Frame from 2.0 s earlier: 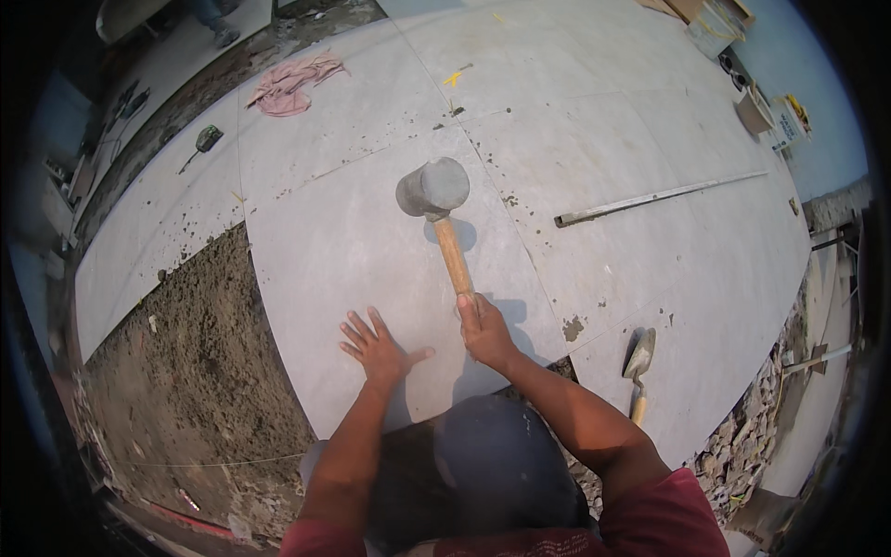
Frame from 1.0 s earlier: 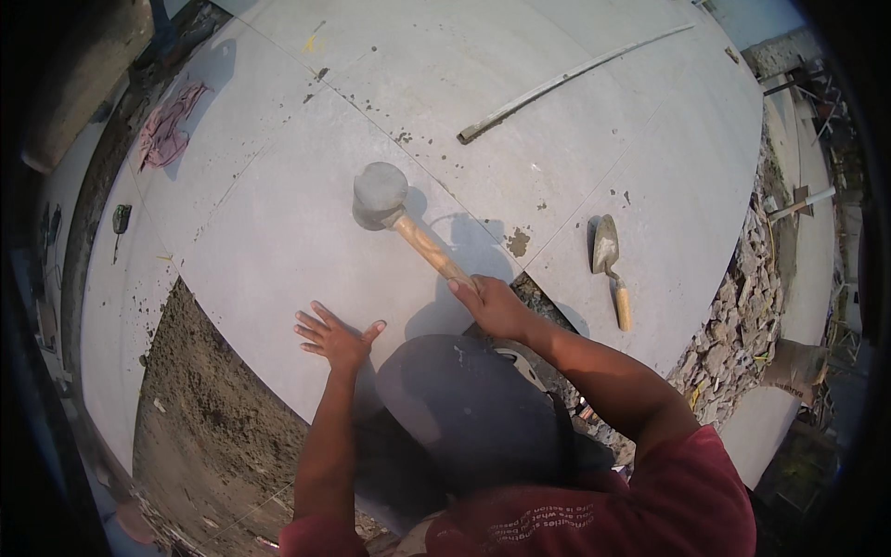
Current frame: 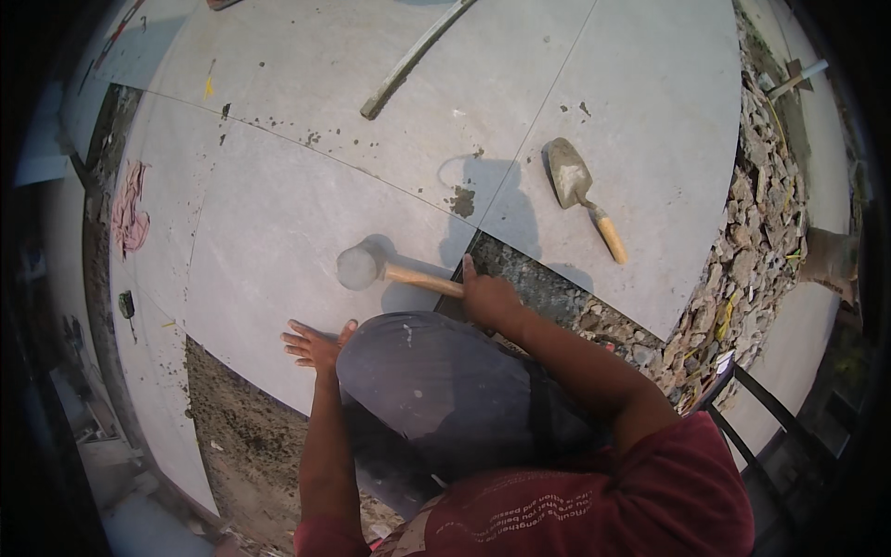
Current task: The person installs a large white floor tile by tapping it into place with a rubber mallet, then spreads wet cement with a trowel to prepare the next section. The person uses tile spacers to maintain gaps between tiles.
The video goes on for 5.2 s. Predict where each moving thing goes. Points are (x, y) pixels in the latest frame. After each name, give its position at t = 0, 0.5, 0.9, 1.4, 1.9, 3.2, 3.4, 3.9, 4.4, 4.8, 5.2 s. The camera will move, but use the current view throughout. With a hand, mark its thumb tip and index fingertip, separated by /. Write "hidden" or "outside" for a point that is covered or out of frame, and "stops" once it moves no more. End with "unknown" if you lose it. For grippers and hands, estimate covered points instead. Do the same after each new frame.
rubber mallet with wooden handle: (390, 272) (398, 268) (417, 265) (450, 254) (253, 243) (212, 245) (212, 258) (182, 287) (214, 335) (241, 332) (226, 328)
left hand: (352, 325)/(287, 326) (359, 329)/(295, 330) (274, 300)/(261, 337) (284, 298)/(268, 337) (285, 285)/(275, 325) (260, 277)/(254, 314) (276, 278)/(257, 311) (338, 326)/(301, 357) (346, 324)/(309, 355) (354, 323)/(315, 355) unknown
right hand: (475, 295)/(471, 257) (461, 275)/(457, 223) (453, 271)/(468, 215) (476, 265)/(487, 217) (283, 251)/(286, 240) (242, 247)/(263, 235) (251, 251)/(272, 243) (241, 276)/(271, 270) (275, 324)/(304, 307) (281, 329)/(302, 314) (314, 375)/(331, 351)

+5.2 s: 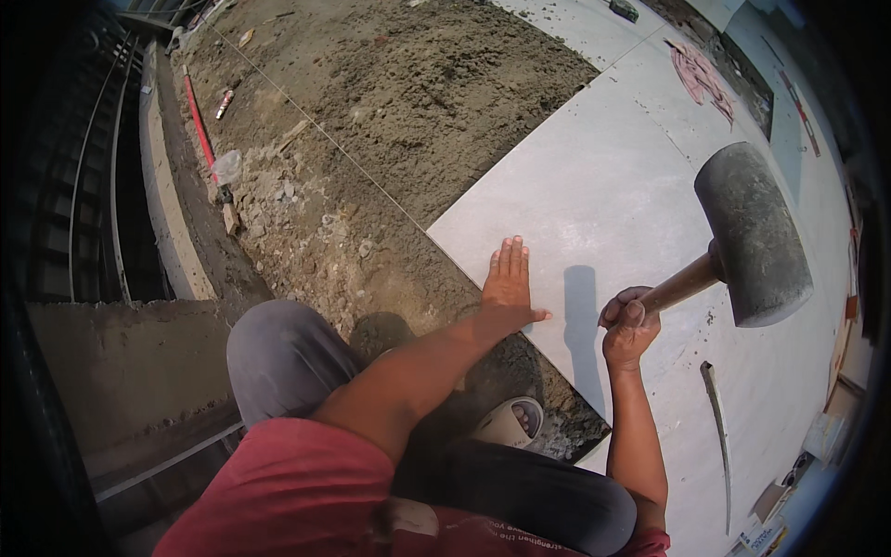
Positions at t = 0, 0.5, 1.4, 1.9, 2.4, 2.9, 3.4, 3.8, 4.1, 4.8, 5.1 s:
rubber mallet with wooden handle: (721, 260) (579, 249) (779, 149) (722, 170) (641, 175) (630, 240) (602, 250) (560, 265) (814, 198) (602, 210) (670, 188)
right hand: (626, 294)/(615, 303) (594, 309)/(593, 326) (697, 216)/(671, 231) (662, 222)/(647, 238) (630, 236)/(623, 259) (622, 303)/(615, 323) (601, 330)/(598, 349) (588, 328)/(589, 349) (719, 301)/(683, 306) (610, 266)/(602, 292) (634, 282)/(596, 300)

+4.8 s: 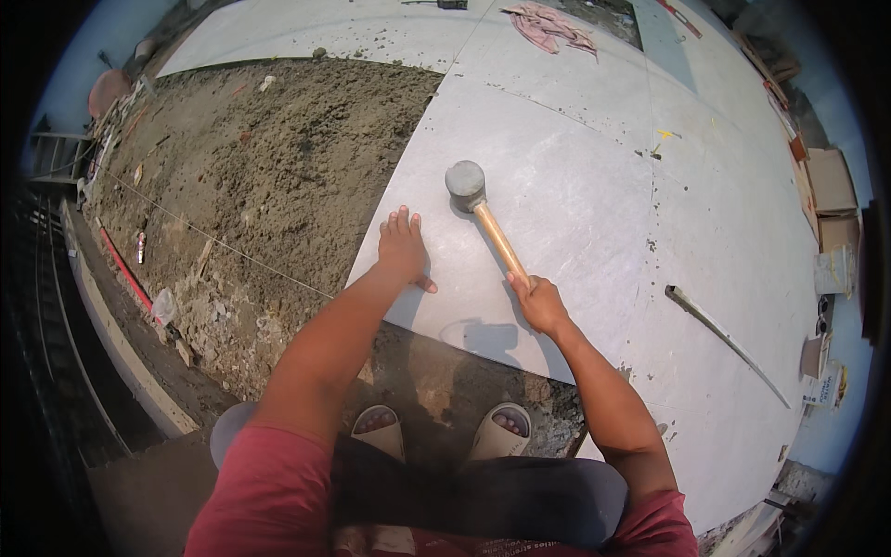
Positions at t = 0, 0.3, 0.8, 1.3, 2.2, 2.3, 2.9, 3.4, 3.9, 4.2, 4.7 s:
rubber mallet with wooden handle: (480, 209) (516, 157) (554, 254) (560, 224) (651, 174) (604, 249) (617, 283) (659, 293) (639, 333) (660, 321) (660, 321)
left hand: (427, 291)/(407, 214) (413, 285)/(404, 206) (435, 295)/(434, 215) (442, 295)/(433, 217) (438, 304)/(434, 225) (439, 306)/(435, 227) (440, 312)/(439, 235) (434, 305)/(433, 242) (494, 223)/(463, 206) (470, 134)/(425, 151) (468, 149)/(419, 162)
right hand: (514, 256)/(522, 280) (527, 266)/(505, 296) (547, 306)/(534, 323) (559, 260)/(537, 294) (626, 246)/(611, 273) (611, 296)/(604, 332) (634, 334)/(635, 374) (629, 366)/(630, 369) (616, 395)/(621, 394) (690, 253)/(693, 244) (666, 163)/(660, 149)

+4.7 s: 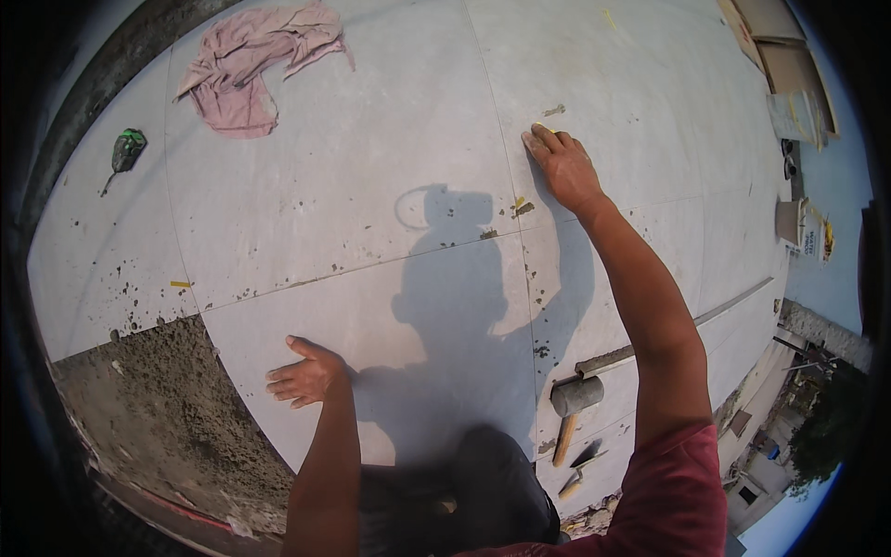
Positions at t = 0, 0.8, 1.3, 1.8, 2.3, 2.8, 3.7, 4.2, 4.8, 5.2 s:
yellow tile spacer: (539, 130) (558, 152) (509, 237) (491, 236) stops
yellow tile spacer: (544, 157) (544, 157) (544, 157) (544, 157) (544, 157) (544, 157) (446, 165) (211, 312) stops
right hand: (548, 158)/(531, 135) (565, 165)/(564, 156) (524, 257)/(519, 246) (515, 260)/(512, 251) (508, 256)/(507, 250) (507, 257)/(504, 250) (479, 176)/(478, 170) (243, 305)/(246, 305) (248, 307)/(251, 305) (238, 310)/(235, 300)

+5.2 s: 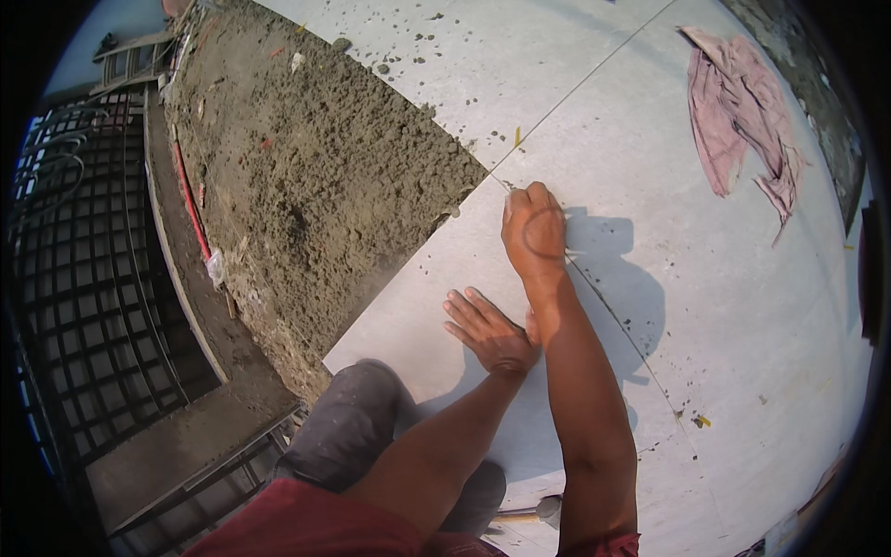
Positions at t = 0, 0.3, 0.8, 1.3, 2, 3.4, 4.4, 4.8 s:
rubber mallet with wooden handle: (539, 514) (539, 514) (539, 514) (539, 514) (550, 522) (448, 497) (512, 529) (500, 487)
left hand: (514, 305)/(464, 291) (527, 307)/(465, 291) (523, 267)/(452, 255) (490, 318)/(500, 263) (419, 359)/(423, 299) (421, 352)/(426, 302) (423, 354)/(421, 299) (423, 364)/(418, 307)
right hand: (509, 208)/(517, 198) (578, 355)/(603, 342) (533, 437)/(570, 434) (563, 477)/(575, 463) (512, 510)/(513, 505) (425, 501)/(435, 487) (468, 517)/(464, 500) (474, 467)/(453, 458)

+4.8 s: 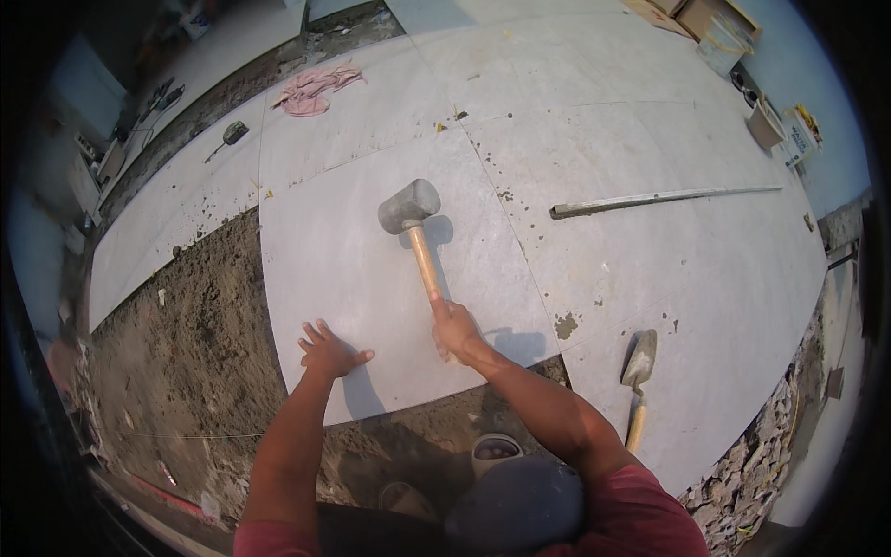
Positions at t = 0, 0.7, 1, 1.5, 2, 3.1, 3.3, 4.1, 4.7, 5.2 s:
rubber mallet with wooden handle: (415, 230) (483, 226) (477, 290) (463, 312) (424, 230) (663, 263) (664, 262) (664, 262) hidden hidden
yellow tile spacer: hidden hidden hidden (506, 34) (506, 34) (506, 34) (506, 34) (506, 34) (519, 64) (532, 98)
left hand: (368, 356)/(315, 322) (356, 354)/(304, 319) (351, 350)/(301, 316) (357, 351)/(306, 312) (390, 343)/(349, 290) (403, 354)/(361, 304) (402, 349)/(370, 316) (388, 124)/(352, 135) (409, 117)/(369, 130) (409, 105)/(371, 122)
right hand: (432, 288)/(431, 324) (486, 334)/(471, 361) (461, 336)/(455, 359) (458, 380)/(457, 403) (453, 304)/(470, 308) (601, 290)/(624, 289) (566, 277)/(591, 260) (562, 247)/(570, 250) (537, 66)/(538, 60) (543, 108)/(546, 109)

